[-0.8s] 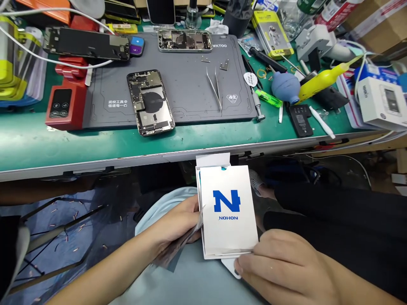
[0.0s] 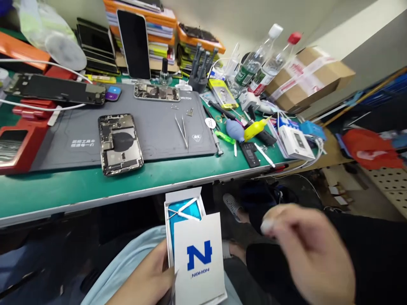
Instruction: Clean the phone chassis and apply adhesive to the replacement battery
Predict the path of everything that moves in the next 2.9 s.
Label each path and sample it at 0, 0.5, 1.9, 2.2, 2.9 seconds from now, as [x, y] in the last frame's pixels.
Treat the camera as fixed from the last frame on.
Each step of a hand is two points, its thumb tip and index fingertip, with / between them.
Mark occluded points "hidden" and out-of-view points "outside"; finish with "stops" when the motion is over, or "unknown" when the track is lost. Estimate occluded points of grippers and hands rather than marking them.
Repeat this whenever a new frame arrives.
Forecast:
white NOHON battery box: [194, 247] [200, 247] [200, 239] [199, 243] [199, 242]
blue screen adhesive sheet: [183, 216] [186, 217] [199, 238] [197, 243] [200, 263]
left hand: [198, 263]/[198, 237] [204, 271]/[204, 233] [204, 262]/[204, 228] [209, 263]/[206, 235] [205, 280]/[203, 238]
right hand: [276, 212]/[274, 221] [241, 194]/[233, 196] [269, 143]/[279, 155] [271, 141]/[270, 150] [214, 236]/[200, 240]

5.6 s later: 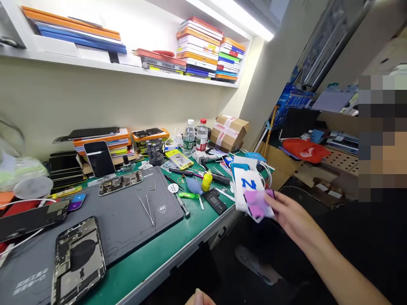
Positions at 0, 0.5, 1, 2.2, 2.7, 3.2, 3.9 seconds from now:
purple battery adhesive sheet: hidden hidden outside [159, 215] stops
translucent anti-static bag: hidden hidden [167, 298] outside outside outside outside

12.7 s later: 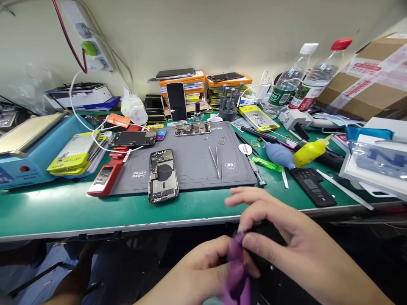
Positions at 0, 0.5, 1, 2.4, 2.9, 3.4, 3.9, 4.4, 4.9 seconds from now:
purple battery adhesive sheet: [237, 267] [215, 233] [214, 234] [218, 257] [209, 264] [212, 259] [212, 264] [209, 258] [209, 256]
black replacement battery: [227, 232] [215, 225] [211, 224] [187, 228] [187, 235] [204, 242] [208, 251] [208, 260] [209, 258]
left hand: [247, 261]/[249, 268] [191, 197]/[226, 226] [209, 222]/[220, 233] [206, 240]/[209, 238] [204, 254]/[206, 244] [209, 250]/[213, 250] [206, 245]/[204, 255] [208, 247]/[198, 224] [207, 247]/[203, 223]
right hand: [239, 228]/[240, 231] [224, 205]/[242, 217] [210, 199]/[231, 216] unknown

